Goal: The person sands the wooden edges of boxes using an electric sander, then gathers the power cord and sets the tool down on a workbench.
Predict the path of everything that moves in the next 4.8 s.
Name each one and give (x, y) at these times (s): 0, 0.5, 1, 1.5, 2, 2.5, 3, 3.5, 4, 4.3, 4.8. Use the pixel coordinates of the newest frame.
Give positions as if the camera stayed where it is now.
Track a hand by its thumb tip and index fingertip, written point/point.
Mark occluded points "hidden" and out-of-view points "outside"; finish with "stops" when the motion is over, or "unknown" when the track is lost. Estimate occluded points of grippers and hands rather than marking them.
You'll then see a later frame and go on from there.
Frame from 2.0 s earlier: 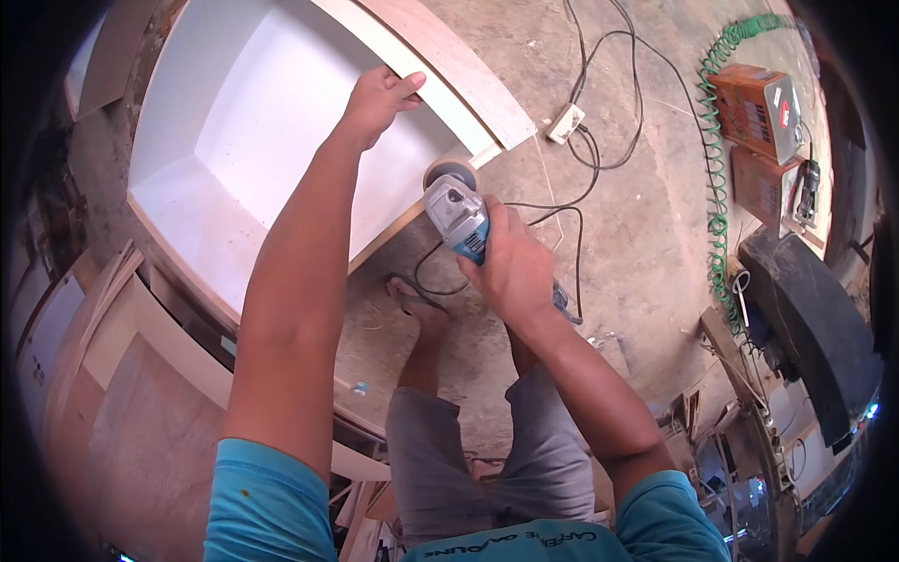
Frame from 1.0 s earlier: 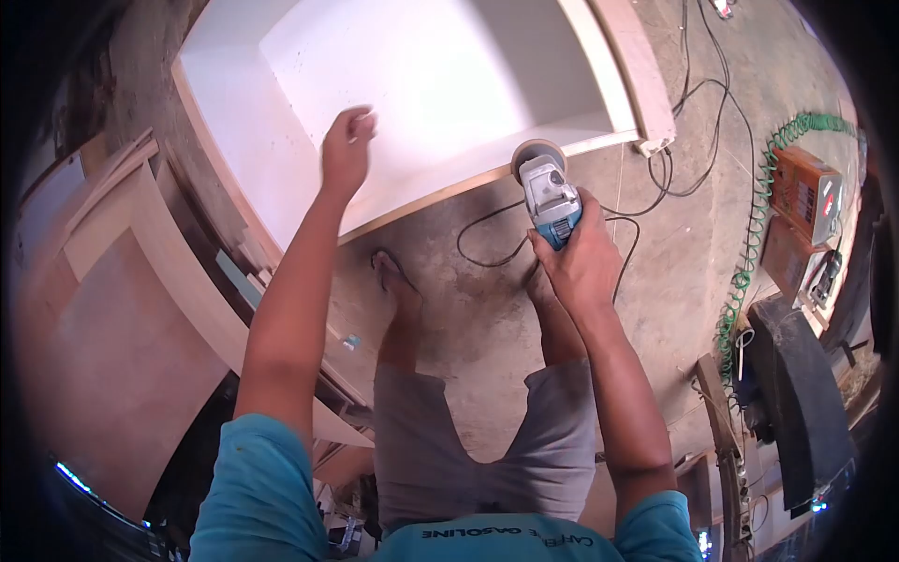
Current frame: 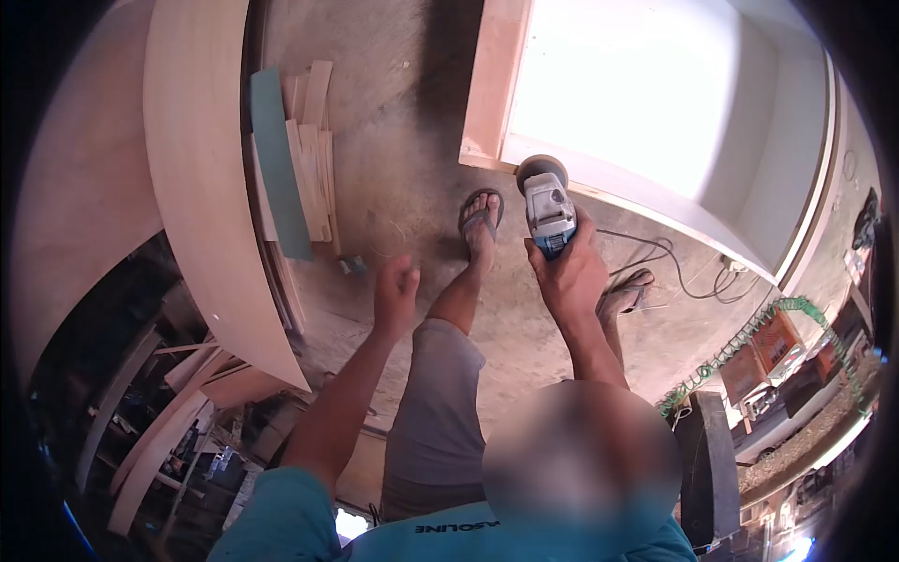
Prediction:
blue and silver electric disc sander: (551, 221) (480, 190) (770, 440) hidden hidden hidden hidden hidden hidden hidden hidden
black power cord: (663, 253) (663, 253) (581, 343) (727, 374) (824, 338) hidden hidden hidden hidden hidden hidden
left hand: (417, 273)/(407, 258) (416, 343)/(422, 337) (617, 433)/(608, 401) (771, 371)/(748, 380) unknown
right hand: (532, 245)/(575, 207) (472, 226)/(506, 181) (797, 428)/(799, 396) unknown

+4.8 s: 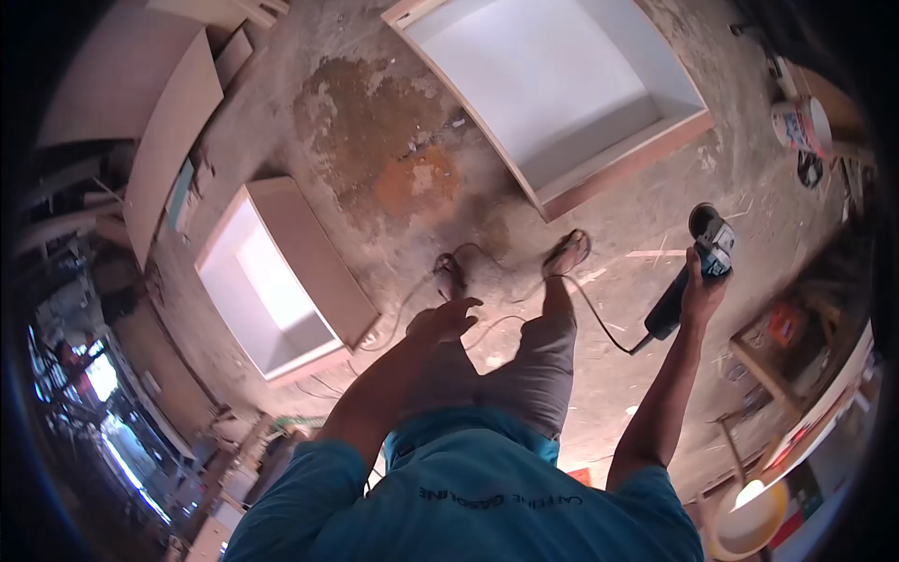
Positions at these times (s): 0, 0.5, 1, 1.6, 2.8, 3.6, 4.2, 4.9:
blue and silver electric disc sander: (707, 260) (640, 328) (607, 320) (513, 217) (531, 222) (537, 231) (535, 220) (530, 223)
left hand: (473, 319)/(477, 302) (418, 265)/(417, 247) (532, 187)/(538, 182) (474, 115)/(480, 95) stops
right hand: (690, 248)/(717, 255) (624, 328)/(655, 329) (592, 314)/(624, 327) (497, 216)/(529, 228) (518, 216)/(541, 235) (525, 221)/(543, 243) (520, 215)/(543, 231) (516, 215)/(537, 234)

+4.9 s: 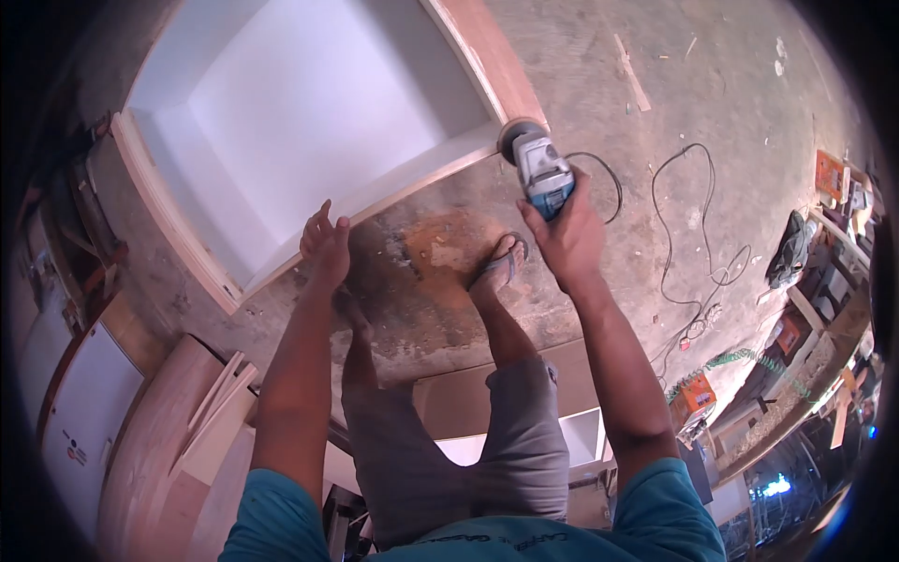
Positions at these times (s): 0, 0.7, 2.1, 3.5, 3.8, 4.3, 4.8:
blue and silver electric disc sander: (545, 180) (537, 118) (634, 205) (571, 170) (551, 175) (411, 236) (317, 281)
right hand: (525, 207)/(568, 171) (516, 140)/(564, 108) (607, 214)/(651, 206) (554, 196)/(594, 159) (532, 200)/(574, 167) (406, 263)/(433, 220) (317, 304)/(328, 269)

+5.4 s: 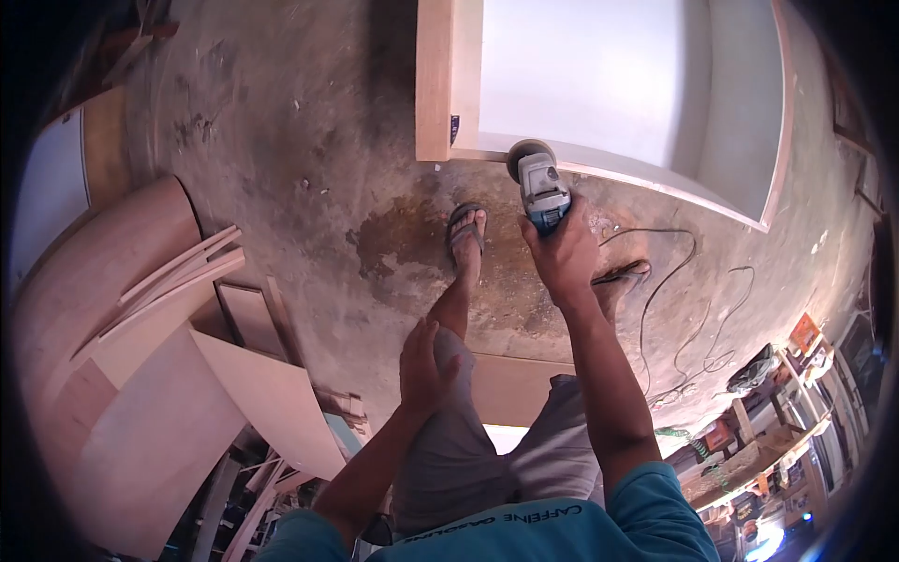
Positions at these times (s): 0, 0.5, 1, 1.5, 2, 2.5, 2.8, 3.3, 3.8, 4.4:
blue and silver electric disc sander: (542, 194) (500, 187) (532, 190) (613, 238) (656, 259) (662, 263) (642, 241) (618, 229) (642, 258) (496, 194)
left hand: (459, 356)/(431, 321) (446, 354)/(421, 323) (434, 274)/(425, 255) (459, 144)/(452, 140) (449, 142)/(446, 138) (445, 144)/(444, 137) (454, 157)/(457, 129) (458, 137)/(450, 127) (447, 179)/(444, 162) (457, 358)/(435, 333)
right hand: (524, 220)/(566, 192) (483, 216)/(524, 182) (507, 215)/(557, 185) (585, 255)/(632, 235) (633, 275)/(669, 253) (639, 280)/(674, 257) (619, 263)/(655, 237) (592, 254)/(633, 224) (619, 283)/(657, 251) (479, 223)/(520, 189)

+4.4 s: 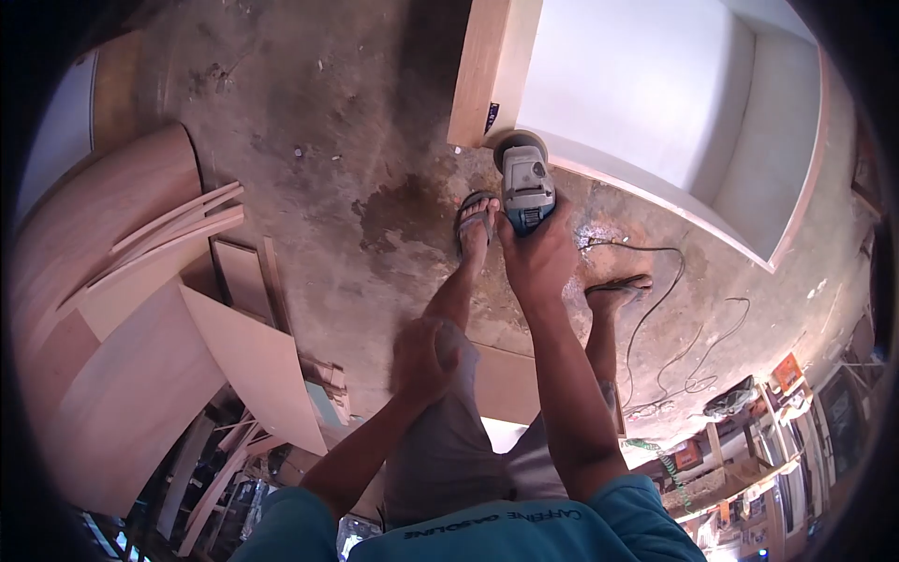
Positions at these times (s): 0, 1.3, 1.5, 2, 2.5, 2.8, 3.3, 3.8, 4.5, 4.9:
blue and silver electric disc sander: (527, 192) (528, 203) (518, 187) (549, 192) (525, 178) (520, 168) (549, 134) (524, 175) (630, 233) (702, 268)
left hand: (456, 350)/(438, 322) (438, 341)/(424, 316) (440, 341)/(426, 315) (447, 341)/(431, 314) (444, 341)/(428, 316) (444, 341)/(426, 316) (443, 341)/(427, 317) (449, 342)/(432, 315) (541, 200)/(538, 148) (598, 228)/(598, 180)
right hand: (504, 219)/(552, 191) (501, 224)/(554, 205) (491, 207)/(543, 191) (524, 217)/(574, 194) (508, 210)/(550, 175) (505, 198)/(548, 161) (532, 161)/(575, 131) (519, 208)/(554, 170) (610, 255)/(652, 236) (685, 278)/(716, 272)

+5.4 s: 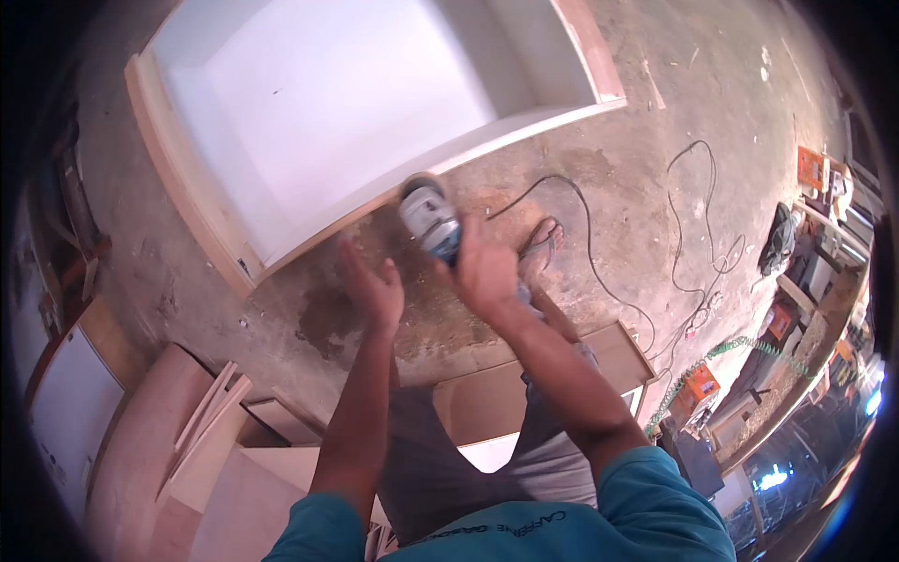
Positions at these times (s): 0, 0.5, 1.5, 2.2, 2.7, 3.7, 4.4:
blue and silver electric disc sander: (434, 225) (579, 156) (642, 81) (731, 22) (704, 38) (638, 64) (636, 36)
left hand: (383, 257)/(347, 238) (341, 216)/(354, 212) (485, 141)/(462, 132) (592, 99)/(576, 104) (647, 126)/(609, 107) (737, 246)/(725, 249) (737, 249)/(724, 255)
right hand: (439, 260)/(465, 213) (567, 183)/(602, 154) (637, 104)/(657, 79) (739, 45)/(730, 7) (721, 66)/(695, 16) (661, 85)/(632, 44) (654, 67)/(631, 20)

